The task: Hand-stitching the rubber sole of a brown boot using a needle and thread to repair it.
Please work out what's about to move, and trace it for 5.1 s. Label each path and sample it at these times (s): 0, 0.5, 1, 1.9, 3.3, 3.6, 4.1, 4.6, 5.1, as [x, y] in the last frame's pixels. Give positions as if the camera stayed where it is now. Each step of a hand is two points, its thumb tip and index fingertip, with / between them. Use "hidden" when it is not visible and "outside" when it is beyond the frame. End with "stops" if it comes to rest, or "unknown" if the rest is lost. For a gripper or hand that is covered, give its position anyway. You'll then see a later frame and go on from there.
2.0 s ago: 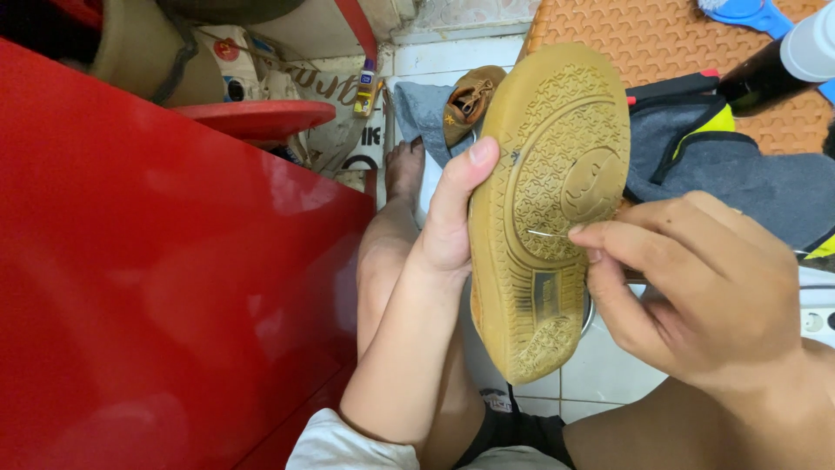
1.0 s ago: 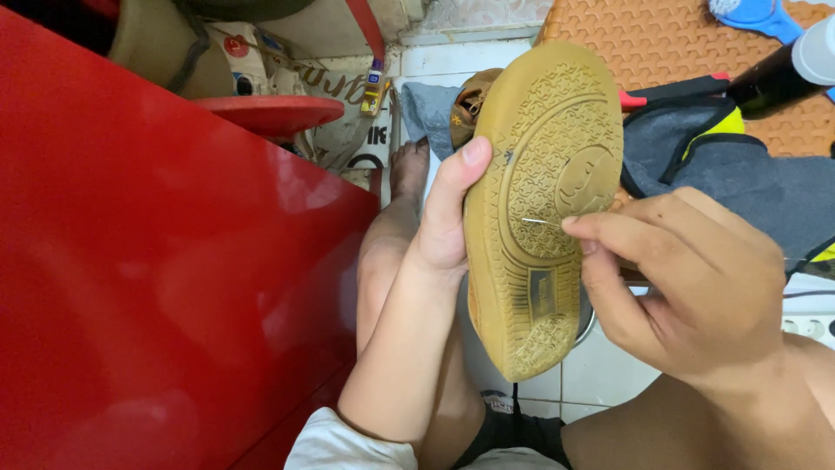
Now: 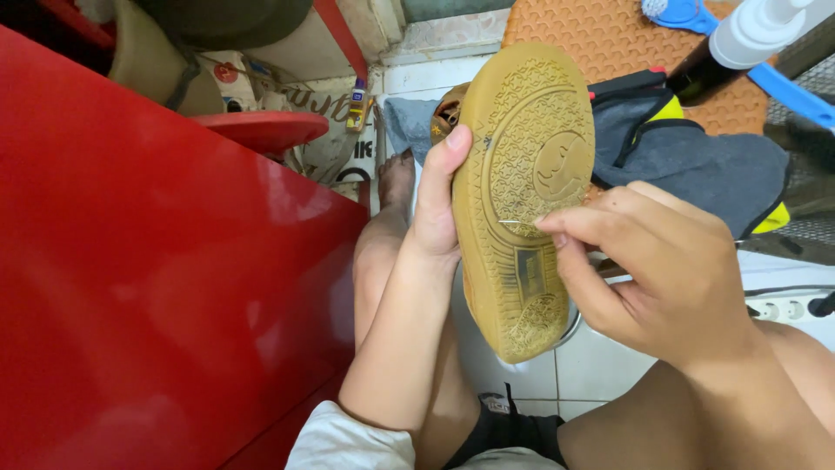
brown boot with tan rubber sole: [522, 196] [528, 207] [498, 209] [513, 138] [386, 207] stops
thin metal pick with bent tips: [526, 222] hidden hidden [673, 222] [497, 308] [521, 304] [519, 315] [502, 325] [505, 324]
left hand: [462, 131]/[524, 123] [462, 123]/[521, 112] [428, 119]/[489, 91] [433, 155]/[540, 89] [312, 259]/[407, 170] [324, 256]/[405, 162] [328, 249]/[384, 152] [323, 242]/[383, 151] [321, 241]/[380, 152]

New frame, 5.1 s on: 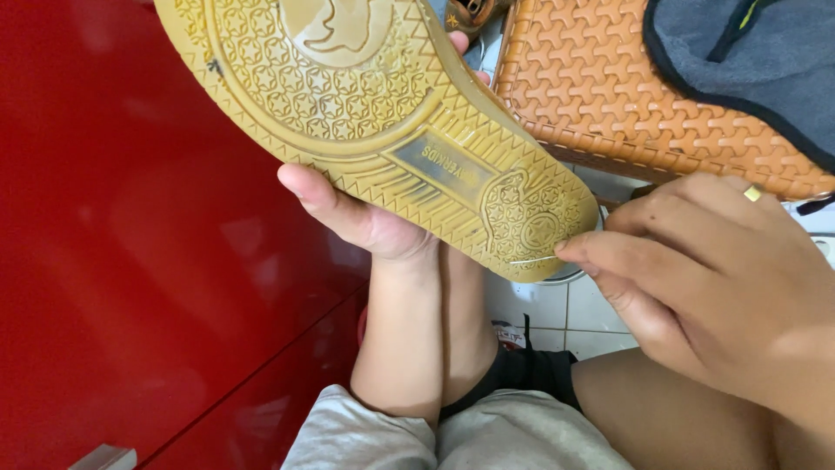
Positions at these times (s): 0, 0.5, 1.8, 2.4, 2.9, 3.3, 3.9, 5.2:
thin metal pick with bent tips: [544, 258] [546, 253] [539, 253] [548, 253] [559, 215] [586, 158] [584, 175] [576, 202]
left hand: [294, 168]/[360, 27] [286, 165]/[350, 26] [285, 159]/[340, 28] [282, 158]/[342, 26] [279, 151]/[353, 17] [277, 157]/[345, 14] [270, 175]/[351, 22] [265, 173]/[360, 26]
right hand: [598, 258]/[568, 244] [602, 253]/[569, 238] [597, 247]/[561, 239] [607, 248]/[570, 239] [608, 205]/[581, 204] [629, 161]/[615, 149] [630, 170]/[608, 158] [636, 184]/[597, 194]

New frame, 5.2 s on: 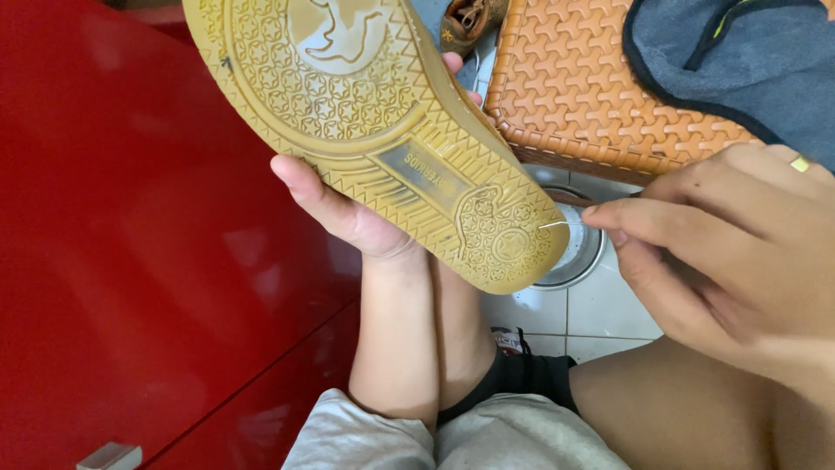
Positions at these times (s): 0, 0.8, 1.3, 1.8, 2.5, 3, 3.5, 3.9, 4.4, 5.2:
brown boot with tan rubber sole: [376, 128] [393, 130] [447, 92] [625, 221] [666, 212] [640, 236] [637, 290] [606, 152] [428, 11] [481, 94]
thin metal pick with bent tips: [569, 222] [561, 216] [606, 168] outside outside outside outside outside outside [546, 81]
left hand: [277, 163]/[381, 36] [308, 164]/[401, 46] [365, 139]/[446, 35] [549, 236]/[594, 170] [608, 221]/[654, 173] [532, 208]/[705, 141] [546, 242]/[721, 210] [499, 212]/[602, 50] [304, 37]/outside [366, 95]/[465, 54]
right hand: [628, 210]/[589, 215] [613, 206]/[579, 205] [661, 169]/[632, 162] outside outside outside outside outside outside [598, 62]/[577, 51]

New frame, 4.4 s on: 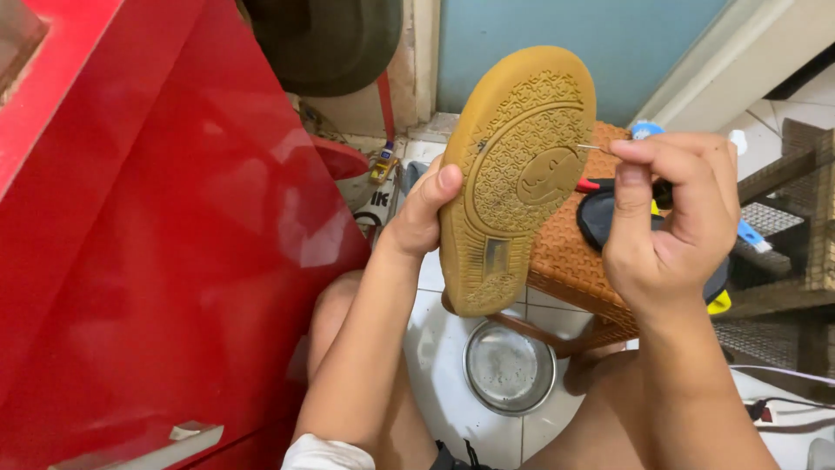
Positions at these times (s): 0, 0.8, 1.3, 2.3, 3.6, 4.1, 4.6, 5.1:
brown boot with tan rubber sole: [511, 176] [513, 223] [506, 218] [509, 219] stops
thin metal pick with bent tips: [598, 148] [551, 222] [521, 217] [517, 214] [519, 212] [519, 212] [525, 206] [528, 202]
left hand: [458, 173]/[504, 142] [447, 210]/[500, 202] [449, 213]/[502, 198] [461, 214]/[510, 196] [459, 216]/[509, 201] [459, 216]/[509, 201] [464, 217]/[511, 200] [466, 219]/[510, 201]
right hand: [638, 156]/[620, 151] [577, 218]/[570, 210] [559, 218]/[540, 212] [557, 211]/[534, 209] [555, 207]/[537, 204] [554, 211]/[536, 207] [561, 209]/[546, 202] [560, 204]/[550, 199]

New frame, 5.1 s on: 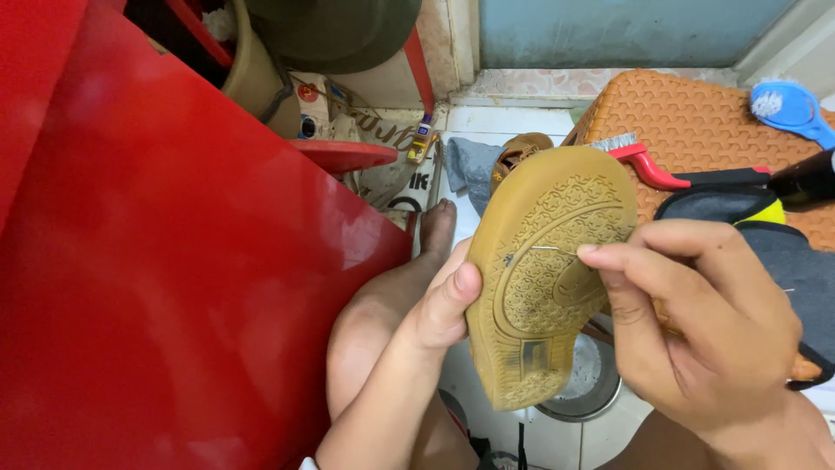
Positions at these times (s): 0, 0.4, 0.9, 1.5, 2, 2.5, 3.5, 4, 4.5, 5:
right hand: [612, 256]/[597, 249] [606, 263]/[587, 255] [610, 259]/[590, 251] [606, 256]/[586, 252] [610, 255]/[593, 249] [601, 264]/[580, 257] [601, 256]/[582, 248] [615, 246]/[602, 239] [595, 259]/[580, 253] [597, 258]/[585, 250]

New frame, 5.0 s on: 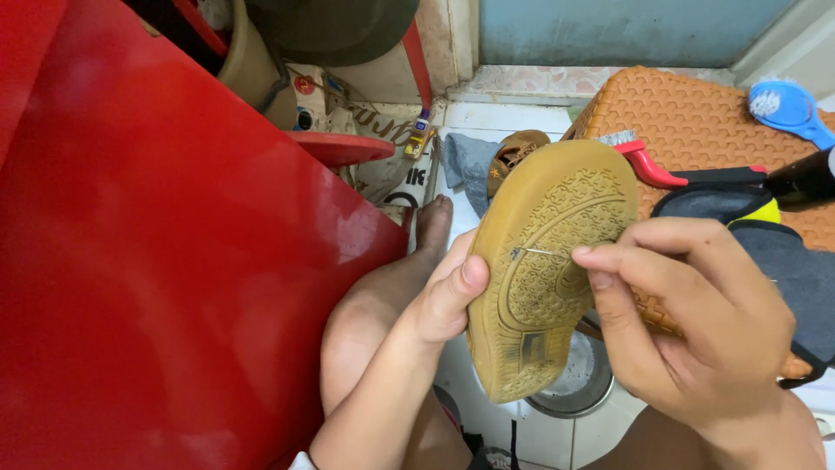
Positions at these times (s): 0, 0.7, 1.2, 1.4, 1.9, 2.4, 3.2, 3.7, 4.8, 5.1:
right hand: [601, 259]/[589, 250] [592, 259]/[581, 254] [587, 258]/[577, 257] stops

